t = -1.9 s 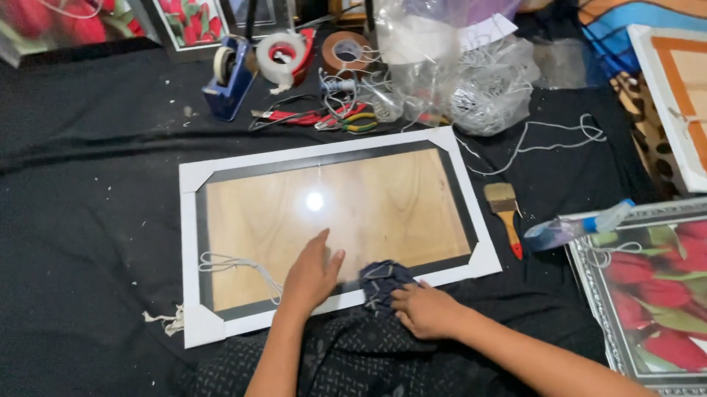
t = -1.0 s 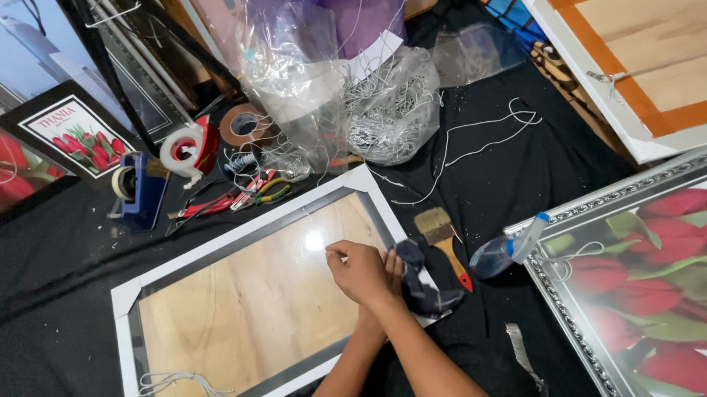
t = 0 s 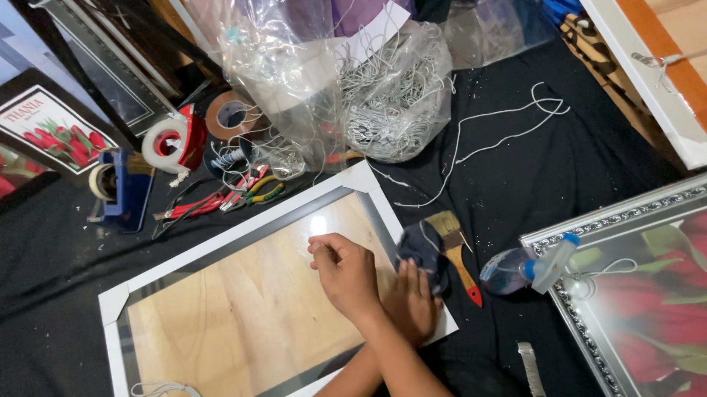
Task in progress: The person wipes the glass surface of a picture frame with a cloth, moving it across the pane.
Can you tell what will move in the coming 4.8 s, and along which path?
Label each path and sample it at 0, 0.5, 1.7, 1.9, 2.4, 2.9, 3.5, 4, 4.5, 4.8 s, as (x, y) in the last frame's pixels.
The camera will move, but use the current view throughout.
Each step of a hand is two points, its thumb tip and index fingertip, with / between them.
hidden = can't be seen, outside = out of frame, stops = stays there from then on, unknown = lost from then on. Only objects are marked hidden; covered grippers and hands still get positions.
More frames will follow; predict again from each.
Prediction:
dark blue checked cloth: (421, 251) (376, 290) (336, 357) outside (371, 305) (206, 347) (385, 210) (351, 191) (230, 237) (218, 241)
left hand: (439, 297)/(423, 266) (389, 320)/(379, 295) (350, 388)/(308, 362) outside (411, 348)/(396, 310) (231, 351)/(188, 367) (405, 236)/(373, 210) (352, 207)/(327, 192) (265, 248)/(236, 237) (216, 255)/(191, 247)
right hand: (320, 247)/(309, 247) (374, 221)/(361, 215) (370, 222)/(361, 229) (368, 225)/(357, 233) (372, 223)/(361, 230) (381, 220)/(370, 224) (440, 209)/(422, 213) (423, 211)/(407, 216) (404, 214)/(391, 219) (409, 215)/(396, 222)

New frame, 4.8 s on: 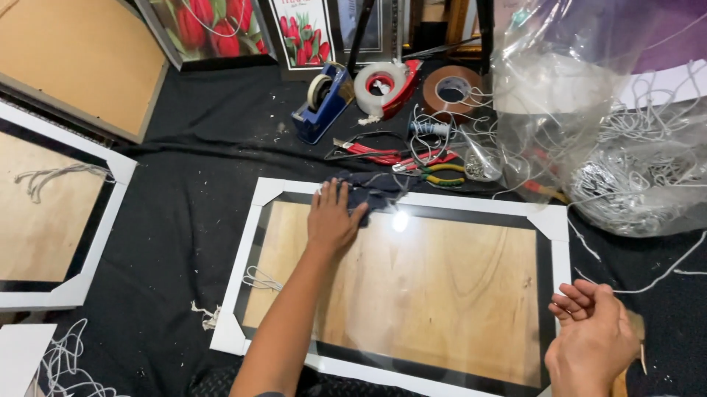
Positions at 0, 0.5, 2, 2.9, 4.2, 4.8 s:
dark blue checked cloth: (370, 191) (274, 210) (438, 364) (489, 317) (423, 311) (423, 347)
left hand: (366, 202)/(344, 181) (270, 235)/(255, 219) outside/(464, 368) (506, 379)/(517, 342) (354, 297)/(342, 268) (303, 306)/(311, 285)
right hand: (604, 289)/(579, 285) (582, 280)/(563, 279) outside/(706, 340) (686, 309)/(653, 301) (494, 309)/(498, 277) outside/(416, 390)

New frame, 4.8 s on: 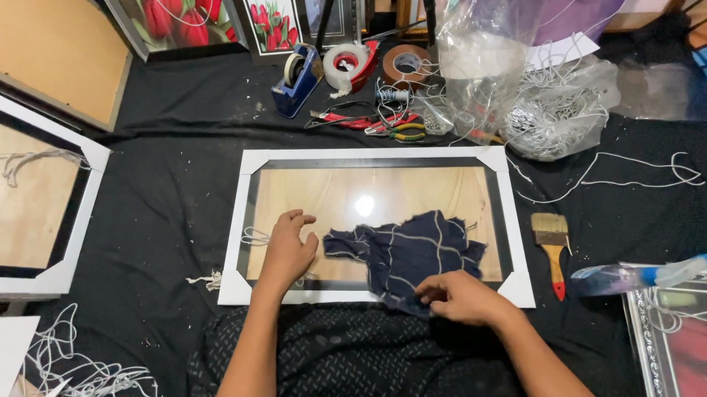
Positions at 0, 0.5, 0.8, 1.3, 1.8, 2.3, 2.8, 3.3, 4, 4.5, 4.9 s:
dark blue checked cloth: (414, 256) (432, 261) (403, 265) (354, 236) (348, 229) (433, 192) (336, 192) (405, 176) (391, 169) (291, 161) (268, 185)
left hand: (312, 234)/(314, 220) (250, 222)/(233, 221) (234, 224)/(229, 232) (237, 220)/(237, 227) (237, 216)/(238, 229) (247, 211)/(239, 223) (246, 209)/(237, 225) (234, 196)/(228, 209) (225, 198)/(229, 211) (221, 199)/(229, 212) (192, 199)/(217, 213)
right hand: (433, 306)/(413, 292) (428, 247)/(446, 230) (363, 269)/(384, 250) (366, 240)/(375, 212) (303, 226)/(321, 206) (435, 187)/(460, 169) (350, 189)/(357, 166) (384, 176)/(409, 160) (391, 170)/(420, 155) (255, 175)/(253, 158) (252, 223)/(236, 208)

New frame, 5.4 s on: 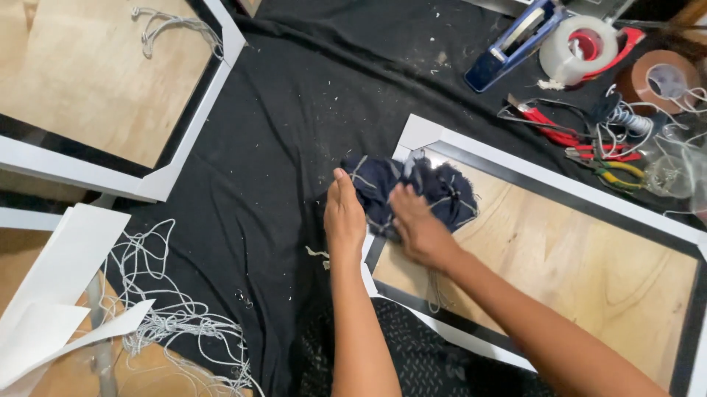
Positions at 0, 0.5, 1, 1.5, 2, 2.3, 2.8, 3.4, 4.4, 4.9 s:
dark blue checked cloth: (409, 195) (482, 318) (509, 348) (511, 355) (588, 363) (621, 345) (627, 350) (672, 371) (679, 388) (659, 312)
left hand: (334, 169)/(345, 179) (446, 199)/(427, 188) (526, 298)/(489, 256) outside/(531, 361) outside (618, 325)/(603, 346) (600, 325)/(579, 307) outside outside (703, 375)/(699, 335)
right hand: (396, 223)/(391, 195) (516, 368)/(505, 330) (442, 366)/(423, 333) (659, 379)/(633, 345) outside outside/(704, 314) (669, 329)/(658, 331) outside outside outside

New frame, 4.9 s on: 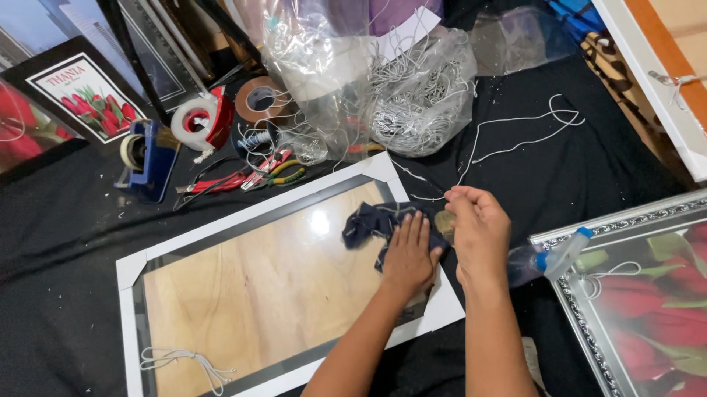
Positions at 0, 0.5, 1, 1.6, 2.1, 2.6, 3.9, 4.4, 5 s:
dark blue checked cloth: (389, 229) (397, 237) (317, 205) (282, 208) (250, 227) (304, 212) (258, 355) (383, 291) (367, 226)
left hand: (440, 248)/(426, 221) (456, 280)/(440, 248) (363, 210)/(339, 188) (324, 207)/(293, 192) (283, 235)/(261, 212) (359, 226)/(336, 202) (292, 371)/(262, 354) (435, 310)/(427, 277) (419, 219)/(391, 201)
right hand: (452, 202)/(451, 190) (457, 188)/(454, 182) (458, 199)/(452, 193) (438, 196)/(434, 190) (427, 206)/(424, 200) (405, 209)/(403, 204) (416, 225)/(413, 221) (478, 203)/(464, 205) (471, 189)/(456, 191)

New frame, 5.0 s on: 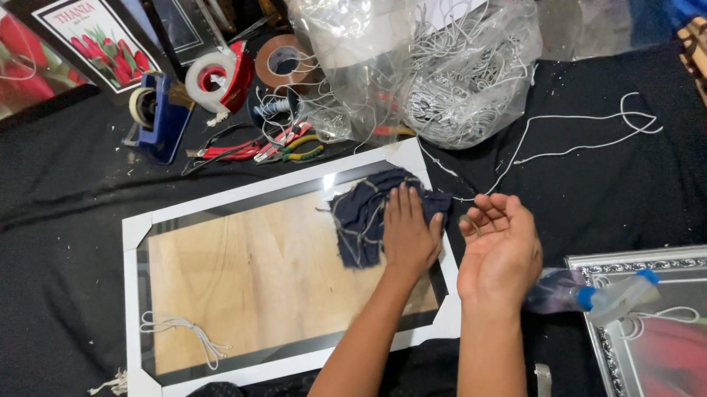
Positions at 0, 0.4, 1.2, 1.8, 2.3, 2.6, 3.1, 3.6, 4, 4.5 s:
dark blue checked cloth: (381, 215) (363, 198) (349, 262) (325, 344) (347, 298) (189, 332) (138, 365) (145, 297) (244, 299) (308, 285)
left hand: (441, 216)/(412, 190) (417, 198)/(396, 169) (364, 298)/(352, 260) (246, 370)/(243, 327) outside/(128, 380) outside/(127, 386) outside/(144, 378) outside/(134, 383) outside (64, 326)/(56, 320)
right hand: (514, 199)/(495, 199) (513, 199)/(494, 198) (564, 222)/(550, 216) (312, 339)/(313, 328) (315, 332)/(322, 298) (183, 366)/(177, 338) outside/(134, 384) (132, 321)/(159, 303) (270, 340)/(262, 307) (273, 310)/(283, 278)

